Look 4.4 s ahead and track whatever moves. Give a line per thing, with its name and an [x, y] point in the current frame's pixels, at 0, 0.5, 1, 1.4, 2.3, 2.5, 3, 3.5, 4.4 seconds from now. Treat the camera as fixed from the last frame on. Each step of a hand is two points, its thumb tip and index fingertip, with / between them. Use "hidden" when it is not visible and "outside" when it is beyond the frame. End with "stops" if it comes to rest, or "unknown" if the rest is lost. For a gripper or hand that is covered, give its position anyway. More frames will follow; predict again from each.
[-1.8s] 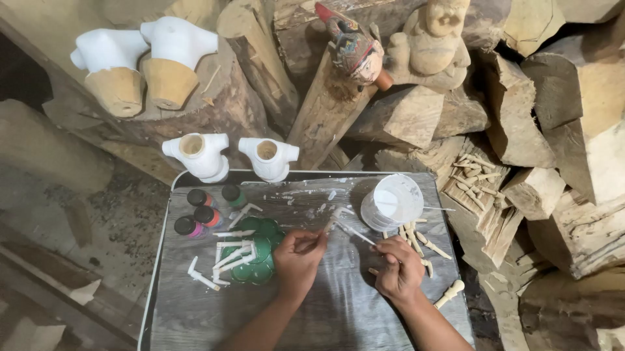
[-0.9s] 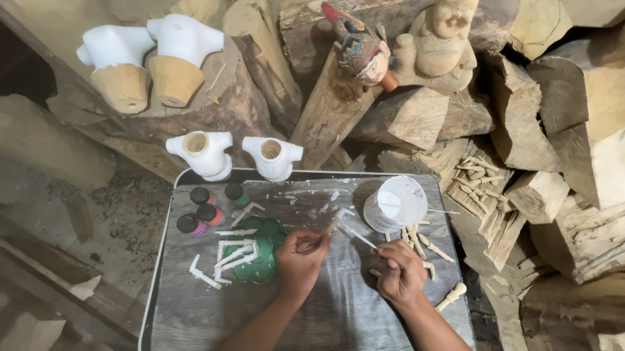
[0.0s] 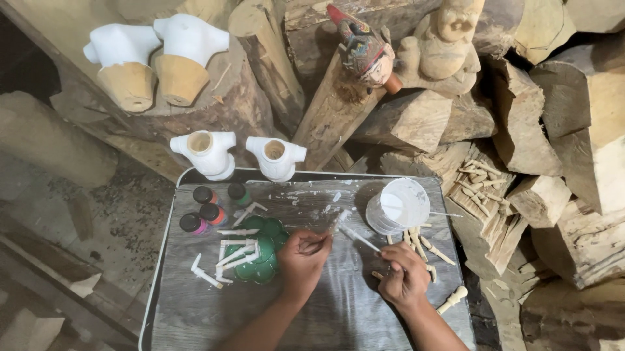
thin white paintbrush: [368, 244] [362, 249] [369, 238] [373, 237] [363, 251] [363, 247] [361, 251] [360, 254] [400, 241]
right hand: [396, 266]/[386, 257] [390, 269]/[379, 263] [400, 258]/[390, 250] [407, 256]/[397, 249] [393, 270]/[383, 264] [390, 265]/[379, 261] [386, 270]/[376, 263] [388, 274]/[378, 266] [442, 283]/[430, 267]

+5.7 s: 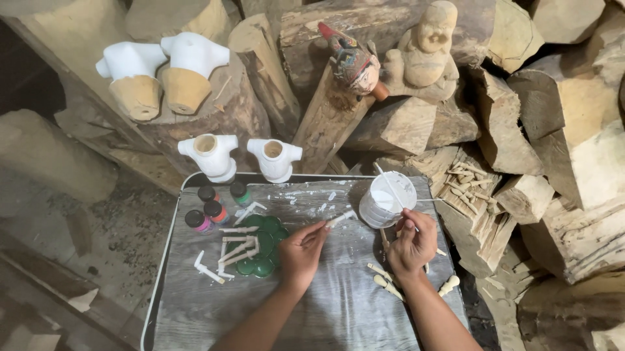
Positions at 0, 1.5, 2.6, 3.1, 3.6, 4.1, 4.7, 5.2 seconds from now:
thin white paintbrush: [393, 190] [425, 209] [424, 211] [366, 226] stops
left hand: [328, 233]/[324, 222] [326, 230]/[321, 230] [323, 231]/[309, 228] [323, 229]/[301, 220] [323, 229]/[302, 226] [326, 232]/[309, 230] [329, 231]/[315, 234] [329, 232]/[316, 236]
right hand: [410, 222]/[406, 213] [465, 215]/[442, 213] [463, 219]/[446, 217] [408, 227]/[391, 228] [405, 225]/[389, 228] stops

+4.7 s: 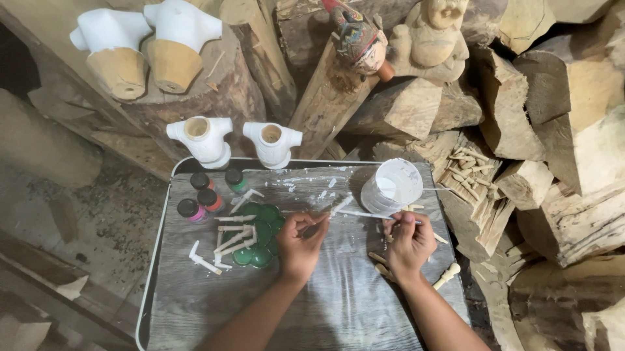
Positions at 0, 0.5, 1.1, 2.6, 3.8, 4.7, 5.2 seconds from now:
thin white paintbrush: [371, 215] [375, 212] [377, 215] [372, 215] [363, 226] [370, 223] [371, 221]
left hand: [332, 220]/[317, 224] [332, 221]/[318, 225] [328, 218]/[310, 222] [328, 222]/[303, 224] [326, 223]/[300, 205] [328, 223]/[304, 210] [329, 224]/[305, 209]
right hand: [411, 213]/[395, 217] [411, 210]/[396, 214] [414, 217]/[400, 219] [408, 220]/[395, 222] [400, 232]/[388, 234] [406, 235]/[394, 234] [400, 233]/[390, 233]

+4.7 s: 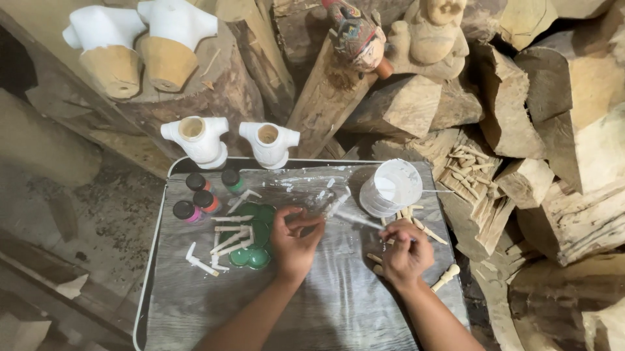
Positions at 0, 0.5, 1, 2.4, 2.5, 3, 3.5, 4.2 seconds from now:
thin white paintbrush: [368, 223] [370, 222] [358, 229] [367, 220] [367, 221] [374, 212] [369, 221] [366, 223]
right hand: [405, 236]/[393, 235] [399, 234]/[389, 234] [389, 241]/[380, 238] [395, 237]/[384, 235] [396, 238]/[385, 236] [406, 234]/[395, 232] [397, 245]/[389, 239] [397, 242]/[386, 239]

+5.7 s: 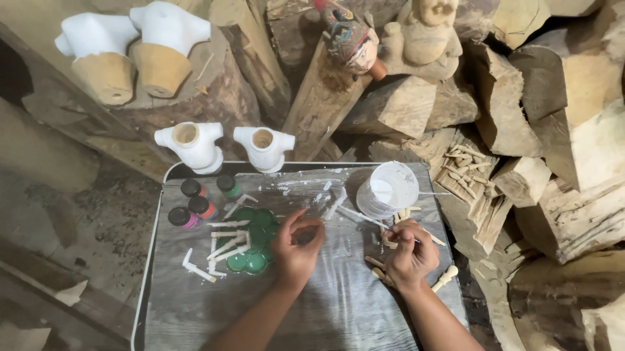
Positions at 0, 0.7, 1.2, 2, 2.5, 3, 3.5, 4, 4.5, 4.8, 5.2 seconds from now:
thin white paintbrush: [370, 219] [371, 221] [366, 225] [367, 226] [364, 223] [372, 219] [372, 223] [355, 231] [366, 229] stops
small bent wooden puppet arm, partly painted white: [335, 205] [333, 211] stops
left hand: [324, 228]/[306, 209] [327, 229]/[311, 218] [319, 224]/[297, 225] [319, 221]/[292, 227] stops
right hand: [409, 231]/[395, 234] [409, 228]/[395, 232] [403, 230]/[389, 235] [399, 233]/[389, 235] [393, 222]/[383, 226] [402, 213]/[390, 219] [402, 219]/[392, 224] [385, 239]/[376, 242] [406, 242]/[392, 243] [403, 238]/[392, 241] [391, 238]/[383, 241]

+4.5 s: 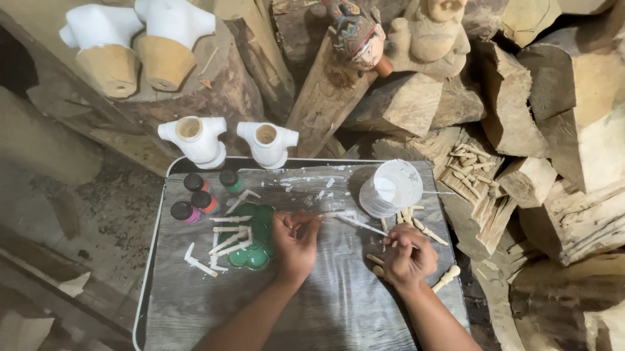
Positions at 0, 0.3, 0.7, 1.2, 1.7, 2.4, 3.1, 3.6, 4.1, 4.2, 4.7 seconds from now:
thin white paintbrush: [368, 227] [368, 226] [364, 227] [419, 206] [407, 200] [421, 201] [418, 191] [418, 194] [421, 200] stops
right hand: [409, 241]/[395, 241] [406, 237]/[395, 239] [394, 236]/[386, 239] [476, 242]/[459, 237] [423, 200]/[414, 199] [455, 212]/[435, 211] [439, 206]/[427, 203] [448, 209]/[431, 208] [456, 206]/[433, 205] [453, 204]/[434, 205] [472, 210]/[452, 207]

